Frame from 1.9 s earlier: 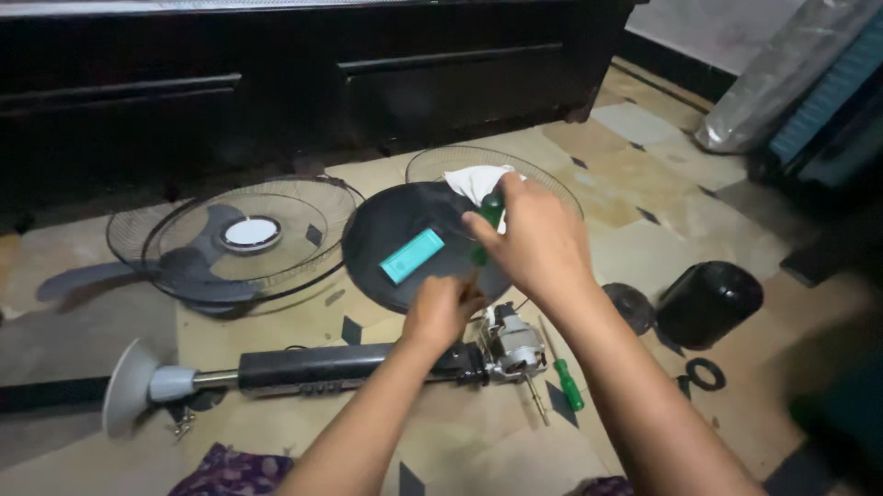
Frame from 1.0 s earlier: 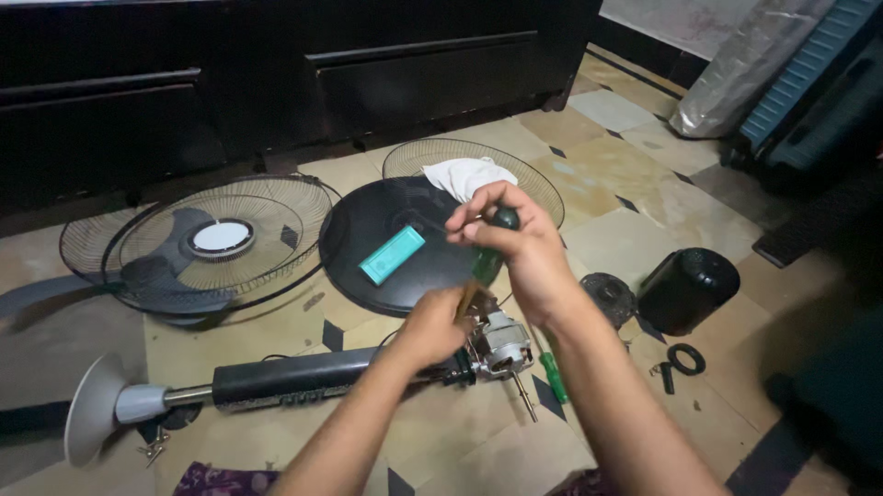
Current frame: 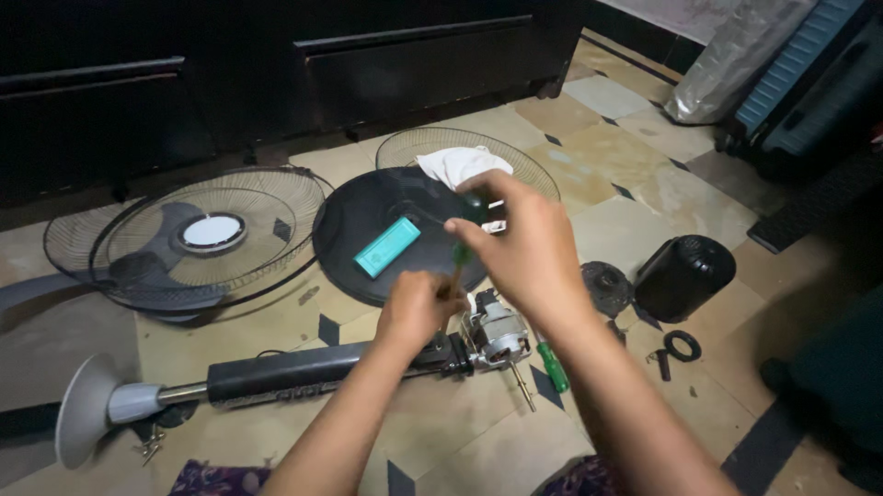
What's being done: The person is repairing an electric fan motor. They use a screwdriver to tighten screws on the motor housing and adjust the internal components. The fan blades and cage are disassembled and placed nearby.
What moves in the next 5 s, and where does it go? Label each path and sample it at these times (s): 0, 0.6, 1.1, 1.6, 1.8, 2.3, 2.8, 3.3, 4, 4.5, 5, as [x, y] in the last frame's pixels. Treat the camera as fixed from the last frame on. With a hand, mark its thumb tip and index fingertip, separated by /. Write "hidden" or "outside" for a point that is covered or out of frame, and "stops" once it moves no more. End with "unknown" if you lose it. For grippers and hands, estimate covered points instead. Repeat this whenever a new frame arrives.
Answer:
long green-handled screwdriver with yellow shaft: [461, 255] [483, 265] [463, 254] [471, 249] [480, 251] [477, 250] [472, 241] [482, 243] [478, 251] stops
right hand: [458, 229]/[465, 194] [486, 217]/[499, 190] [466, 236]/[481, 204] [468, 227]/[472, 169] [463, 201]/[478, 185] [477, 202]/[500, 202] [473, 208]/[468, 184] [482, 200]/[483, 180] [471, 212]/[473, 196] [471, 214]/[470, 199] [467, 213]/[466, 198]

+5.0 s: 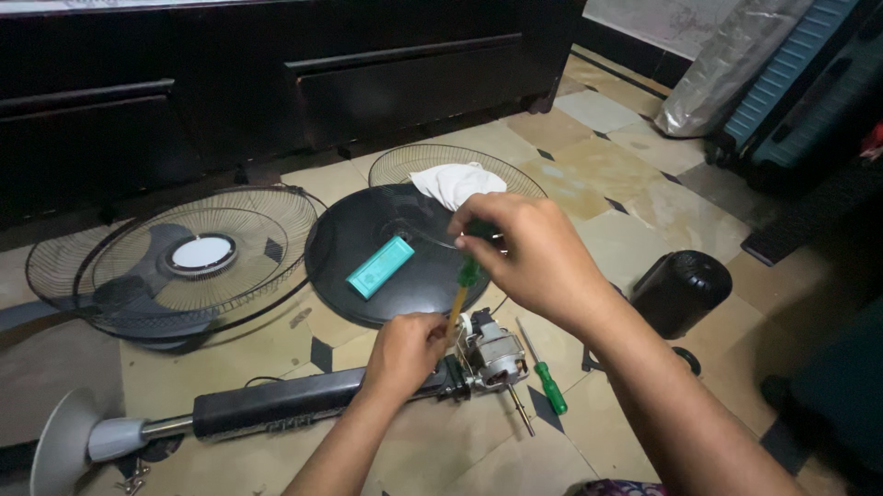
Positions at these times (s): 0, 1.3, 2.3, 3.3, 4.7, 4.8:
left hand: [449, 339]/[447, 329] [450, 342]/[446, 329] [466, 328]/[453, 320] [458, 318]/[446, 309] [465, 324]/[441, 319] [459, 326]/[439, 322]
right hand: [461, 246]/[460, 230] [460, 252]/[457, 234] [485, 238]/[489, 235] [469, 228]/[460, 183] [443, 248]/[467, 219] [449, 249]/[456, 216]

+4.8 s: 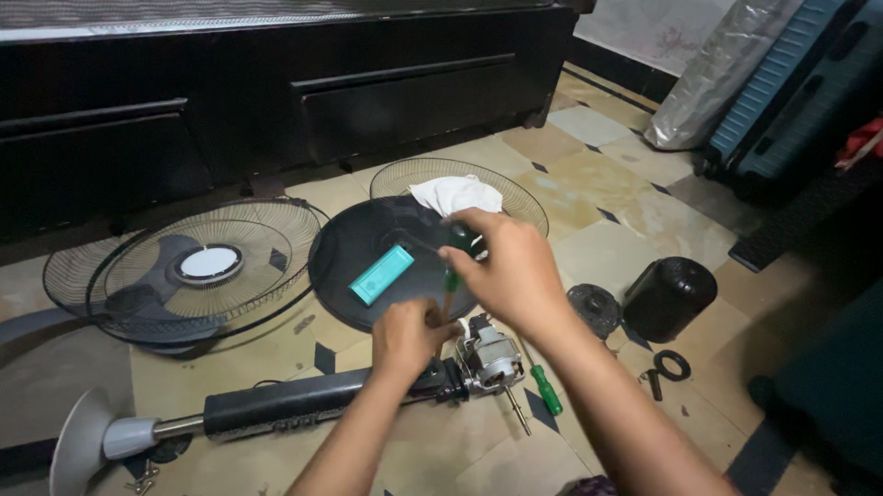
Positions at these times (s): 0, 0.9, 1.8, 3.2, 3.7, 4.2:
left hand: [457, 331]/[438, 327] [470, 326]/[438, 320] [471, 326]/[440, 323] [462, 318]/[467, 308] [459, 319]/[459, 310] [461, 303]/[452, 288]
right hand: [447, 255]/[453, 225] [454, 250]/[458, 224] [452, 249]/[456, 226] [464, 264]/[440, 255] [475, 278]/[442, 259] [461, 261]/[454, 244]

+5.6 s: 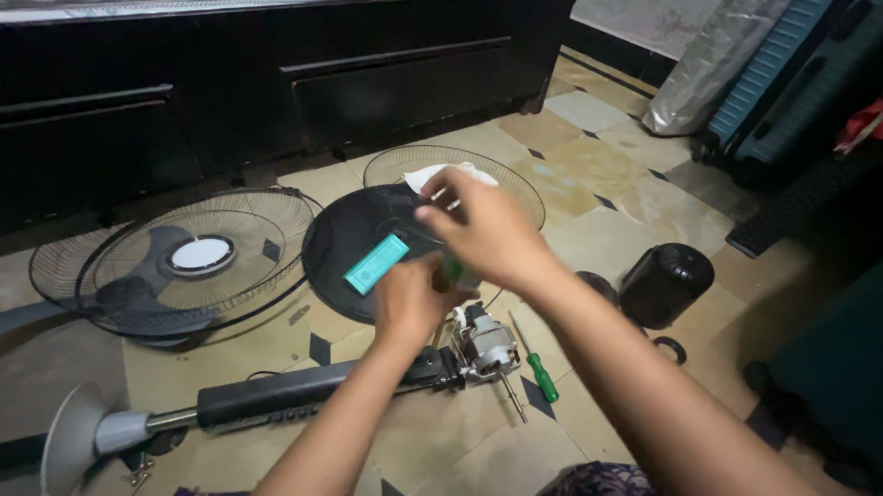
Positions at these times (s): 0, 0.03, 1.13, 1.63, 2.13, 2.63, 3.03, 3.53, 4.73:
right hand: [419, 218]/[423, 204] [413, 220]/[420, 211] [457, 263]/[424, 226] [451, 237]/[443, 220] [449, 236]/[443, 219] [451, 237]/[441, 221] [450, 237]/[439, 222] [447, 236]/[436, 222] [444, 233]/[431, 212]

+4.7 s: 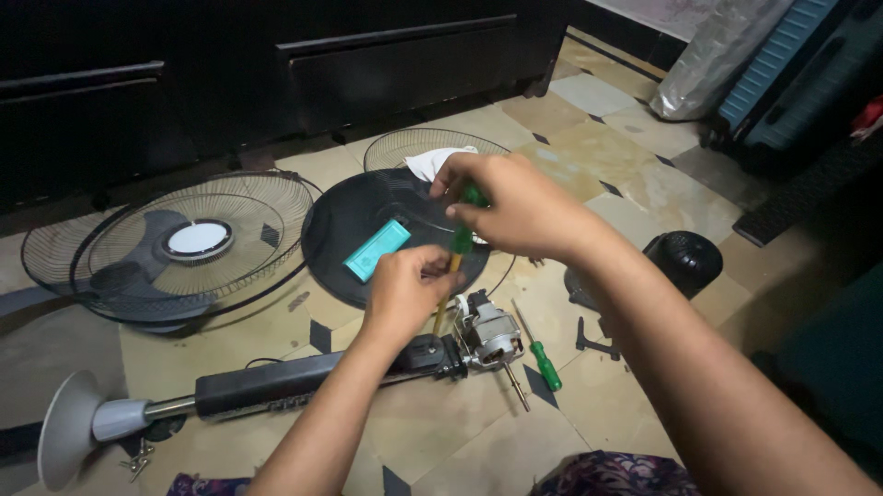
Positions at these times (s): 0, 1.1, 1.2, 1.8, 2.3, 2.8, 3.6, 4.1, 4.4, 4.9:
long green-handled screwdriver with yellow shaft: [459, 248] [459, 251] [459, 250] [461, 255] [476, 258] [480, 256] [488, 257] [490, 254] [475, 246] [513, 258]
left hand: [461, 279]/[452, 265] [459, 281]/[453, 268] [459, 281]/[454, 267] [457, 281]/[453, 268] [469, 323]/[451, 264] [421, 379]/[422, 345] [428, 376]/[428, 334] [423, 373]/[423, 333] [425, 379]/[423, 337] [436, 347]/[432, 341]
right hand: [453, 214]/[439, 191] [452, 218]/[442, 199] [444, 217]/[436, 198] [469, 245]/[435, 226] [454, 195]/[450, 191] [472, 256]/[476, 231] [506, 267]/[487, 262] [526, 185]/[505, 192] [472, 196]/[459, 215] [533, 264]/[527, 250]

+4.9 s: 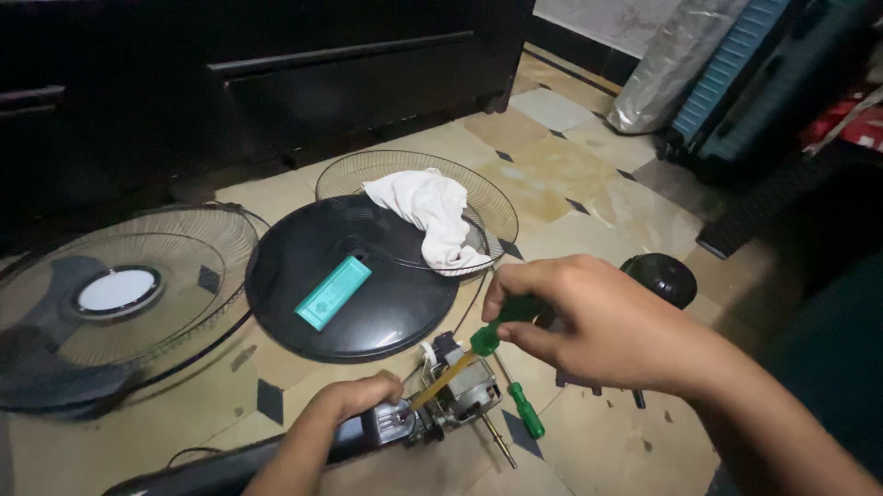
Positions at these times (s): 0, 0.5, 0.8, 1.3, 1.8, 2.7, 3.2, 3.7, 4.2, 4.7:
long green-handled screwdriver with yellow shaft: [483, 342] [461, 330] [451, 324] [443, 322] [574, 289] [552, 402] [518, 396] stops
small metal screw: hidden hidden hidden hidden [403, 425] [403, 425] [412, 411] [422, 397] [432, 384] [497, 400]
left hand: [403, 400]/[399, 390] [424, 391]/[390, 412] [418, 396]/[390, 412] [420, 395]/[397, 408] [430, 398]/[395, 415] [425, 393]/[394, 412] [426, 389]/[394, 412] [414, 403]/[404, 415] [426, 392]/[403, 409] [371, 370]/[363, 377]
right hand: [507, 341]/[498, 320] [486, 317]/[480, 286] [476, 307]/[490, 269] [467, 299]/[479, 271] [638, 244]/[626, 229] [577, 414]/[585, 419] [397, 435]/[394, 410] [405, 421]/[396, 416] [442, 388]/[440, 378] [511, 401]/[501, 399]

